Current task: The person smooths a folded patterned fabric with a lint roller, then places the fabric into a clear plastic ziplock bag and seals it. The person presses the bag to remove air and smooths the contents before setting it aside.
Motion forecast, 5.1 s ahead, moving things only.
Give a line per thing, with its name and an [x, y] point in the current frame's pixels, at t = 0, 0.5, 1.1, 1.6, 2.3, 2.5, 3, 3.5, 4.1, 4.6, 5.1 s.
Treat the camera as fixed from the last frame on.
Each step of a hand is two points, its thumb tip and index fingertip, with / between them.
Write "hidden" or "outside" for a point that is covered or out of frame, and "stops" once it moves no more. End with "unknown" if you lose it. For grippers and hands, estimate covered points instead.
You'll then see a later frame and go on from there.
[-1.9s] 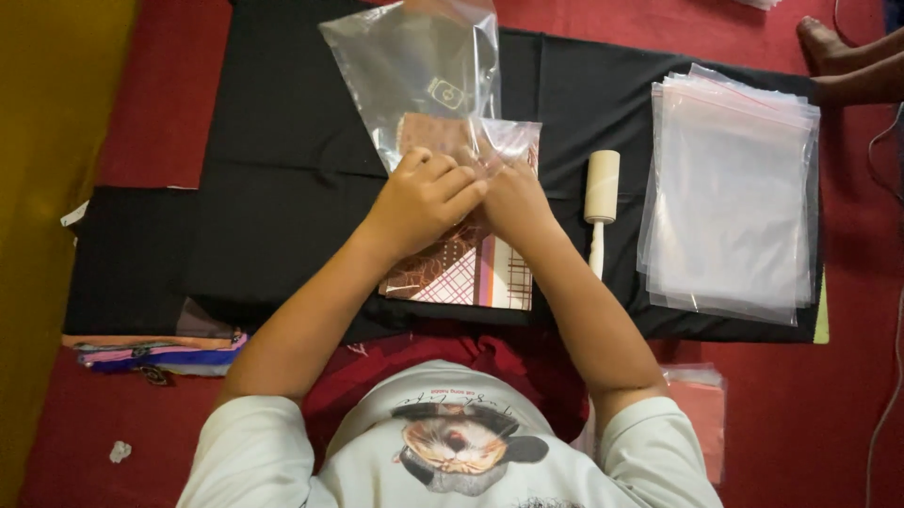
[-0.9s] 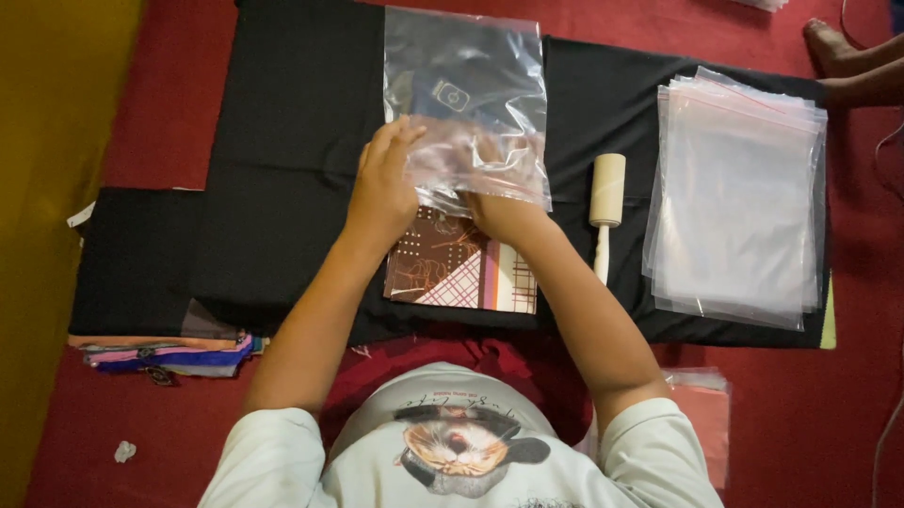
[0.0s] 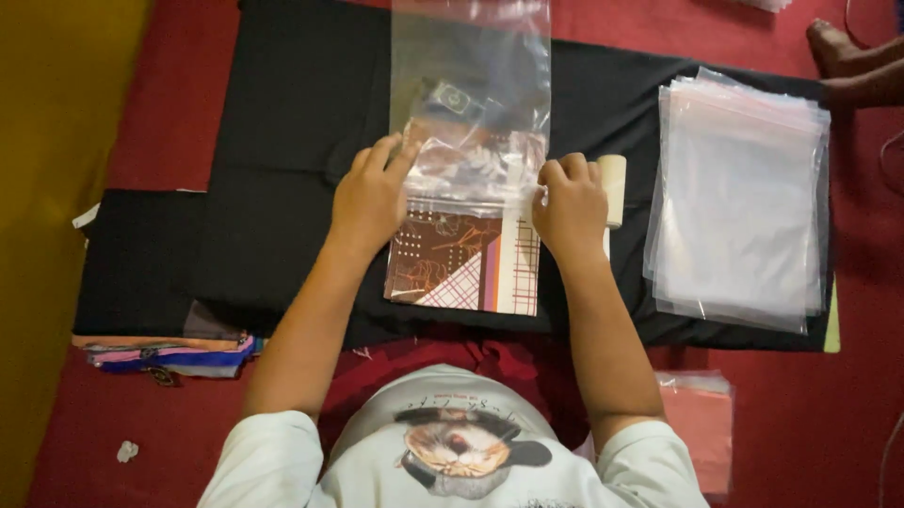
clear plastic ziplock bag: [470, 104] [469, 109] [477, 67] [491, 57] [503, 59] [502, 64] [502, 72] [499, 71] [495, 76] stops
left hand: [394, 184]/[416, 147] [412, 184]/[409, 153] [408, 120]/[450, 91] [427, 88]/[445, 77] [479, 154]/[471, 126] [463, 150]/[475, 138] [479, 162]/[480, 151] [491, 142]/[499, 131] [490, 151]/[482, 125] [412, 121]/[430, 98] [397, 117]/[405, 114]
right hand: [546, 196]/[546, 185] [536, 193]/[533, 185] [562, 138]/[540, 103] [541, 115]/[543, 72] [559, 109]/[559, 61] [561, 112]/[557, 65] [554, 138]/[552, 98] [548, 153]/[540, 114] [545, 168]/[527, 136] [555, 167]/[524, 132] [554, 174]/[524, 142]

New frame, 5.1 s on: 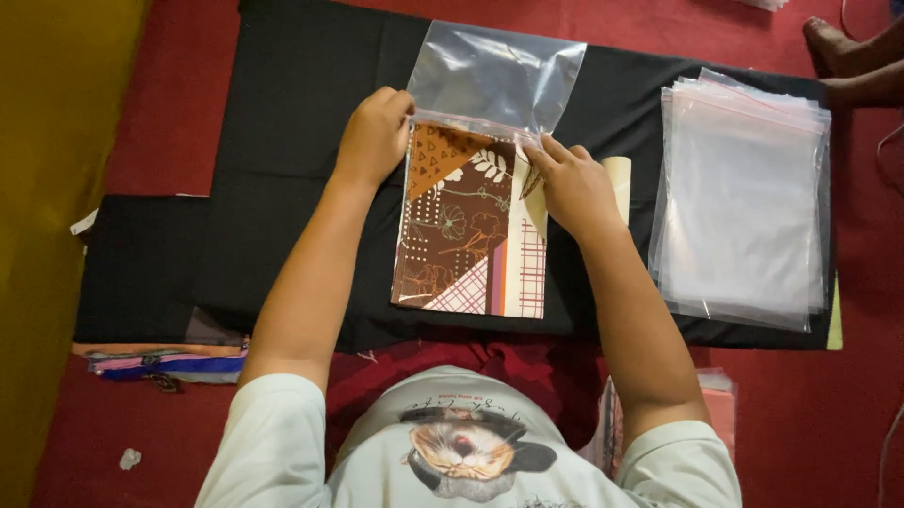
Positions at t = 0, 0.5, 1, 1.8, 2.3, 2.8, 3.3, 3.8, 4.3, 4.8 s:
clear plastic ziplock bag: [493, 82] [487, 81] [481, 88] [481, 97] [478, 103] stops
folded brown patterned fabric: [473, 220] [471, 223] [474, 220] [474, 220] [474, 220] [474, 220] [474, 220] [474, 219] [476, 210] [476, 199]
left hand: [398, 120]/[406, 117] [405, 138]/[411, 129] [407, 158]/[417, 146] [407, 155]/[391, 106] [402, 173]/[396, 115] [395, 176]/[404, 143] [434, 198]/[426, 168] [456, 195]/[458, 184] [459, 186]/[461, 190] [460, 190]/[462, 191]
right hand: [556, 175]/[526, 143] [548, 183]/[533, 148] [567, 175]/[565, 169] [569, 174]/[574, 141] [560, 189]/[567, 153] [563, 198]/[568, 160] [549, 198]/[553, 166] [441, 255]/[456, 204] [437, 223]/[463, 178] [436, 221]/[460, 175]

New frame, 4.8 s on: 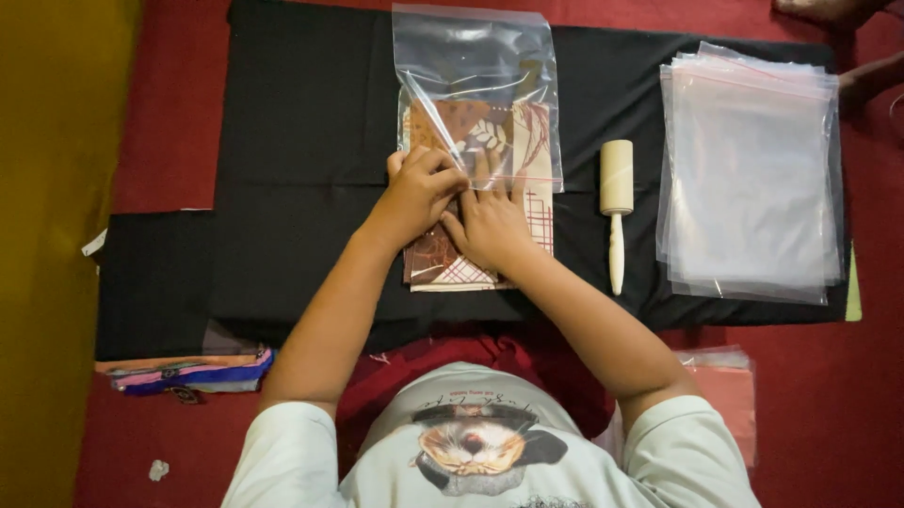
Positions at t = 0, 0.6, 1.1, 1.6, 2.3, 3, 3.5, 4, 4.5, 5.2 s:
clear plastic ziplock bag: [476, 100] [477, 101] [473, 106] [477, 104] [483, 117] [481, 110] stops
folded brown patterned fabric: [477, 195] [481, 187] [485, 202] [485, 202] [485, 202] [484, 195] [481, 186] [482, 167] [480, 144] [478, 126]
left hand: [462, 187]/[463, 187] [458, 194]/[460, 188] [395, 153]/[384, 134] [407, 177]/[400, 144] [465, 222]/[469, 193] [470, 209]/[475, 206] stops
right hand: [439, 219]/[460, 171] [446, 211]/[465, 155] [564, 181]/[570, 142] [567, 191]/[569, 156] [512, 251]/[505, 236] [454, 235]/[476, 180] [458, 224]/[473, 168] [463, 217]/[479, 163] [462, 213]/[478, 161] [441, 247]/[474, 195]

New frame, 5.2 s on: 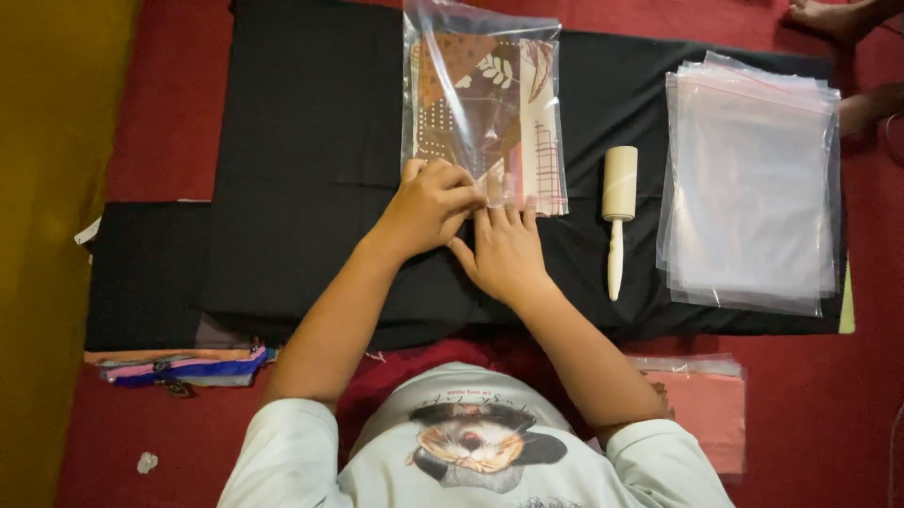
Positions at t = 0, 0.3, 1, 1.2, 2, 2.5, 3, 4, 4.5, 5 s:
clear plastic ziplock bag: [483, 111] [483, 109] [483, 104] [487, 101] [483, 134] [486, 134] [487, 135] [493, 182] [480, 184] [472, 187]
folded brown patterned fabric: [484, 126] [485, 115] [489, 116] [491, 115] [485, 151] [486, 151] [487, 141] [500, 164] [484, 194] [484, 194]
left hand: [471, 205]/[476, 205] [473, 208]/[475, 205] [440, 222]/[428, 176] [437, 211]/[433, 195] [421, 248]/[407, 218] [468, 225]/[473, 219] [476, 230]/[474, 230] [476, 276]/[478, 273] [466, 296]/[471, 286] [496, 290]/[501, 284]
right hand: [443, 246]/[477, 195] [453, 240]/[479, 194] [574, 199]/[583, 157] [575, 200]/[580, 163] [559, 245]/[558, 238] [523, 264]/[521, 256] [451, 266]/[477, 219] [453, 302]/[475, 236] [546, 305]/[535, 282] [543, 287]/[540, 285]

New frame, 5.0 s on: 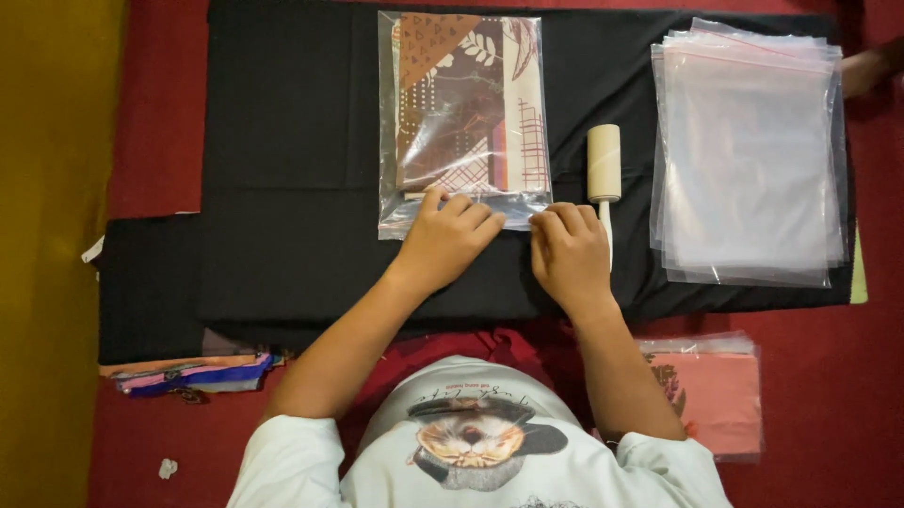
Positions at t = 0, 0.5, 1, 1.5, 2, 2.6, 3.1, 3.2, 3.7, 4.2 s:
left hand: [490, 230]/[495, 223] [482, 221]/[482, 224] [485, 222]/[488, 220] [486, 221]/[489, 220] [485, 221]/[485, 222] [491, 220]/[490, 221] [489, 222]/[490, 224] [484, 218]/[483, 219] [480, 215]/[476, 221] [480, 217]/[475, 224]
right hand: [537, 226]/[534, 223] [534, 237]/[538, 221] [546, 215]/[540, 218] [540, 213]/[540, 220] [537, 215]/[534, 214] [514, 212]/[515, 222] [507, 217]/[509, 225] [510, 212]/[513, 222] [499, 214]/[498, 221] [495, 214]/[499, 222]

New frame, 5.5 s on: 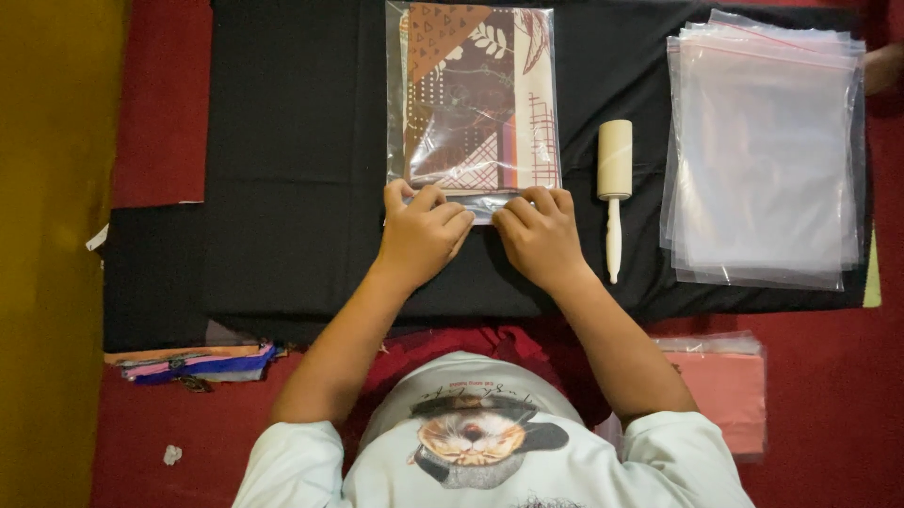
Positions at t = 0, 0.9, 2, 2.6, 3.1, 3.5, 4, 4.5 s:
clear plastic ziplock bag: [473, 114] [472, 114] [471, 117] [470, 115] [471, 114] [470, 107] [475, 71] [493, 100]
folded brown patterned fabric: [480, 97] [480, 97] [480, 97] [480, 97] [480, 97] [480, 97] [480, 97] [498, 116]
left hand: [469, 212]/[464, 222] [472, 213]/[465, 223] [471, 212]/[464, 223] [468, 215]/[463, 225] [452, 212]/[448, 219] [453, 207]/[450, 215] [457, 172]/[454, 179] [409, 201]/[425, 168]
right hand: [496, 213]/[501, 220] [497, 212]/[503, 222] [501, 214]/[506, 221] [526, 210]/[532, 221] [541, 209]/[548, 218] [496, 220]/[498, 207] [482, 179]/[487, 176] [554, 195]/[553, 198]

